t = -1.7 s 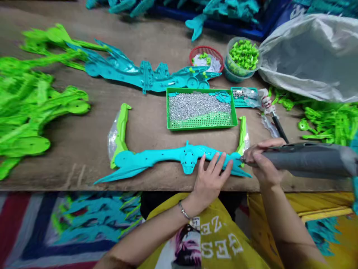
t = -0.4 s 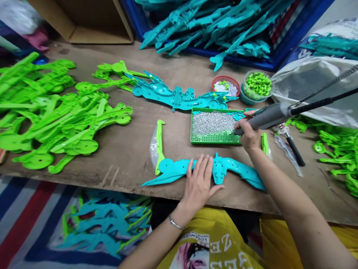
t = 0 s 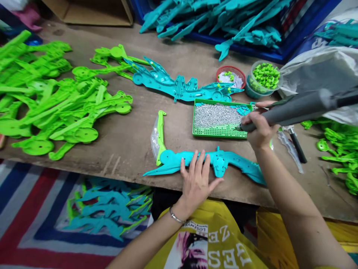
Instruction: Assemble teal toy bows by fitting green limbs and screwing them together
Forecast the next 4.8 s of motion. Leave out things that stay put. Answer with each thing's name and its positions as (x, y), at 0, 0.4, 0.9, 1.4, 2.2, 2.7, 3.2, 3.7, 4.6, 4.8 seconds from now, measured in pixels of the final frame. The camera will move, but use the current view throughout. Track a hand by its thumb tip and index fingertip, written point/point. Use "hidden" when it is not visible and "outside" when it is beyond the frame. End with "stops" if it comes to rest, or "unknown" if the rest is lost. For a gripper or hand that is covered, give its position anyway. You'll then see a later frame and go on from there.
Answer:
teal toy bow with green limbs: (219, 161) (220, 162) (219, 163) (220, 161) (220, 161) (221, 161) (221, 161) (228, 160) (225, 162) (225, 162)
gray electric screwdriver: (291, 111) (271, 144) (257, 143) (275, 123) (284, 115) (284, 175) (283, 153) (255, 110) (252, 144) (242, 144)
left hand: (223, 178)/(211, 155) (223, 178)/(211, 156) (223, 178)/(211, 156) (223, 178)/(211, 156) (223, 177)/(211, 156) (223, 176)/(211, 156) (224, 178)/(212, 156) (224, 186)/(229, 169) (222, 183)/(228, 172) (223, 183)/(228, 172)
right hand: (250, 115)/(255, 116) (228, 147)/(230, 142) (220, 148)/(225, 140) (232, 130)/(237, 121) (240, 118)/(246, 111) (237, 170)/(243, 161) (234, 159)/(237, 148) (227, 111)/(233, 107) (213, 147)/(218, 140) (203, 153)/(210, 146)

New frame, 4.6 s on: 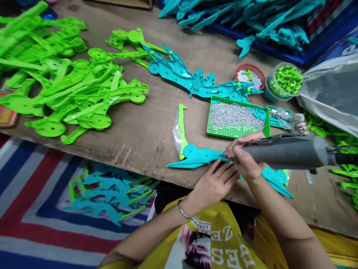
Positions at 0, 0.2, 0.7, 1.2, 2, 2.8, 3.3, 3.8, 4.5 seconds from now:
teal toy bow with green limbs: (236, 164) (236, 164) (241, 165) (241, 165) (241, 165) (238, 161) (239, 161) (240, 161) (234, 155)
gray electric screwdriver: (282, 152) (267, 150) (335, 143) (322, 139) (272, 112) (278, 145) (248, 149) (263, 112) (261, 126)
left hand: (232, 185)/(239, 175) (233, 185)/(239, 175) (223, 137)/(230, 134) (232, 117)/(233, 122) (192, 118)/(196, 115) (191, 164)/(185, 159) stops
right hand: (235, 150)/(242, 142) (222, 153)/(229, 148) (287, 138)/(295, 130) (276, 136)/(286, 128) (242, 113)/(248, 109) (231, 147)/(237, 136) (210, 156)/(216, 148) (228, 113)/(233, 112) (209, 132)/(215, 120)

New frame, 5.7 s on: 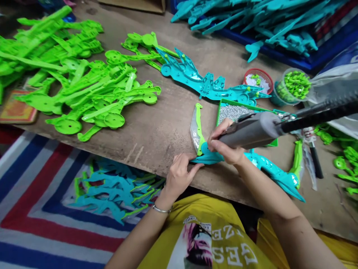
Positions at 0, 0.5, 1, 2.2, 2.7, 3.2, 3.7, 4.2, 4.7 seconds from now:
teal toy bow with green limbs: (249, 160) (255, 165) (241, 170) (236, 171) stops
gray electric screwdriver: (249, 132) (307, 132) (294, 129) (298, 126) stops
left hand: (202, 164)/(197, 159) (224, 166)/(227, 154) (209, 163)/(216, 155) (206, 163)/(212, 155) (206, 164)/(211, 154) (206, 164)/(212, 154) (235, 185)/(242, 165) stops
right hand: (211, 142)/(217, 135) (252, 137)/(257, 121) (286, 135)/(281, 130) (248, 108)/(244, 106) (247, 108)/(244, 108) (255, 105)/(249, 103) (280, 168)/(279, 167) (263, 176)/(263, 178) (260, 175)/(257, 176)

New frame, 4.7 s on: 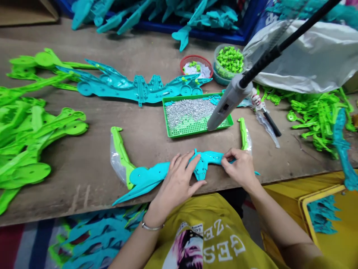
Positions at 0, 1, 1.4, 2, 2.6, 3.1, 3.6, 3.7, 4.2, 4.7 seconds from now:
teal toy bow with green limbs: (200, 164) (205, 177) (206, 197) (205, 200) (205, 210) (205, 209) (222, 216) (223, 213) (222, 215) (222, 218)
cloth-wrapped hammer with black handle: (264, 111) (275, 111) (298, 179) hidden hidden (277, 188) (250, 181) (233, 188) (188, 203) (182, 181)
left hand: (204, 180)/(201, 156) (204, 192)/(211, 163) (203, 212)/(213, 183) (203, 214)/(213, 186) (201, 225)/(212, 196) (202, 225)/(212, 195) (220, 233)/(231, 203) (222, 230)/(233, 204) (220, 231)/(229, 207) (220, 235)/(232, 205)
right hand: (225, 158)/(223, 160) (276, 115)/(276, 112) (302, 185)/(293, 175) unknown

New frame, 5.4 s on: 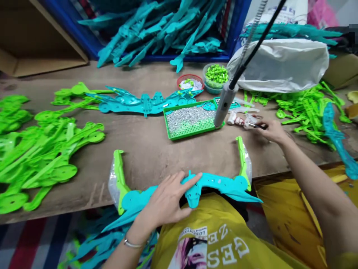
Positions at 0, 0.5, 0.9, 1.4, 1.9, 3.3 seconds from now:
teal toy bow with green limbs: (192, 188) (185, 169) (178, 170) (177, 161) (192, 164) (191, 165)
cloth-wrapped hammer with black handle: (253, 123) (244, 119) stops
left hand: (187, 204)/(200, 175) (184, 183)/(193, 159) (227, 180)/(226, 180) (224, 171)/(222, 170) (206, 180)/(206, 181) (147, 180)/(158, 175)
right hand: (254, 128)/(253, 125) (232, 127)/(235, 126) (231, 133)/(231, 133) (250, 141)/(254, 141) (240, 142)/(257, 126) (132, 173)/(127, 169)

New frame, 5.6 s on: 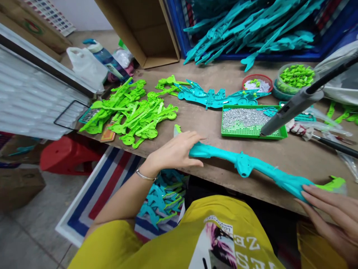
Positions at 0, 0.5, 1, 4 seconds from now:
teal toy bow with green limbs: (243, 164) (238, 157) (239, 162) (231, 160)
left hand: (204, 163)/(207, 141) (206, 146)/(208, 141) (240, 171)/(242, 147) (182, 153)/(181, 153)
right hand: (296, 202)/(298, 198) (293, 192)/(311, 182) (280, 184)/(281, 170) (292, 186)/(291, 178)

